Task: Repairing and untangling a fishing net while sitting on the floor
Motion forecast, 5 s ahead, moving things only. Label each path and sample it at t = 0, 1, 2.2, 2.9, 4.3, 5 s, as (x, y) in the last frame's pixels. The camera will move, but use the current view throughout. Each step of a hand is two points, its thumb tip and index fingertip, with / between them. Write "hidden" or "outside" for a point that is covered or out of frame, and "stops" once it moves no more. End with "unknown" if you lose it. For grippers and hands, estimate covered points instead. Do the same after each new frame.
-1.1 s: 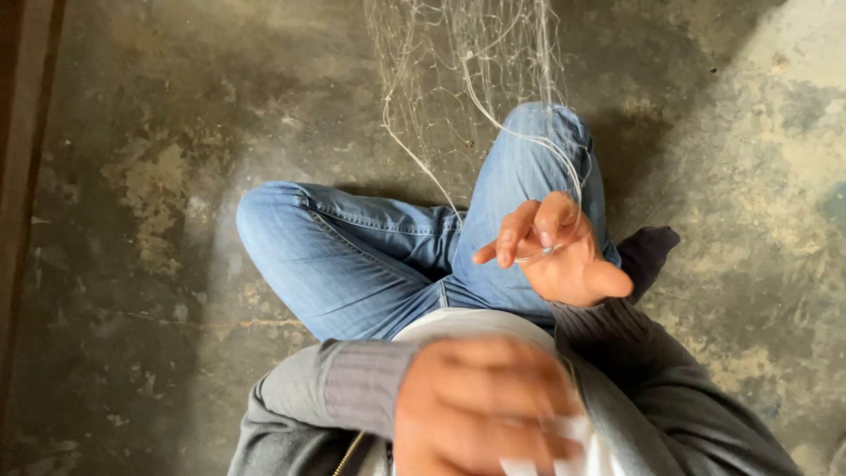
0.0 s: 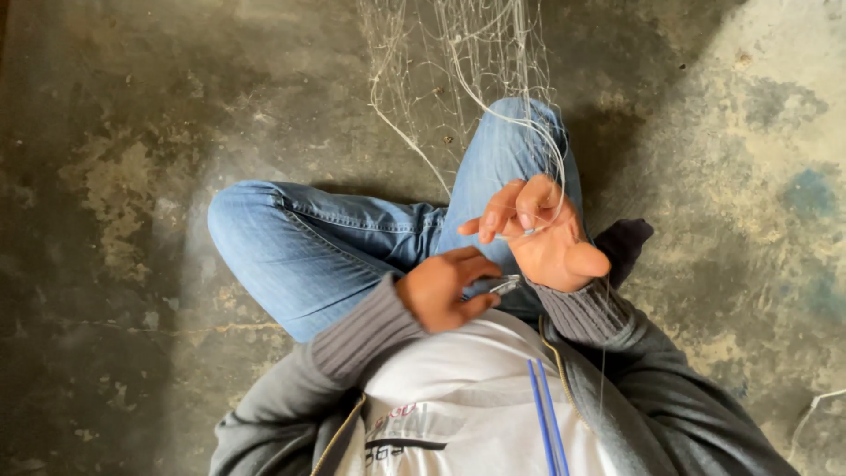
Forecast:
white mesh fishing net: (463, 79) (453, 83) (447, 86) (455, 84) (477, 78) (319, 63)
silver nail clipper: (504, 284) (496, 250) (493, 251) (490, 251) (384, 174) (152, 226)
left hand: (497, 296)/(502, 274) (488, 248)/(513, 251) (484, 248)/(511, 253) (479, 248)/(506, 254) (371, 172)/(392, 170) (137, 236)/(164, 214)
right hand: (605, 270)/(529, 224) (569, 266)/(503, 214) (568, 266)/(497, 214) (567, 264)/(501, 214) (576, 155)/(540, 184) (554, 21)/(547, 10)

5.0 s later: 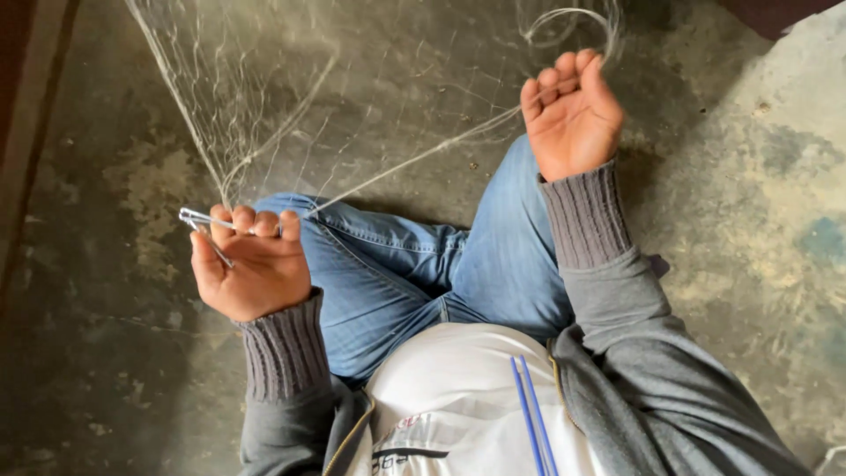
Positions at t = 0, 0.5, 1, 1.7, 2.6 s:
white mesh fishing net: (377, 93) (338, 58) (334, 34) (332, 43) (324, 54)
silver nail clipper: (211, 229) (157, 226) (153, 222) (125, 219) (141, 223)
left hand: (197, 237)/(224, 219) (143, 233)/(166, 217) (137, 230)/(162, 212) (110, 231)/(134, 209) (122, 232)/(147, 210)
right hand: (590, 67)/(584, 57) (567, 126)/(582, 121) (555, 132)/(569, 124) (557, 128)/(570, 120) (545, 139)/(555, 126)

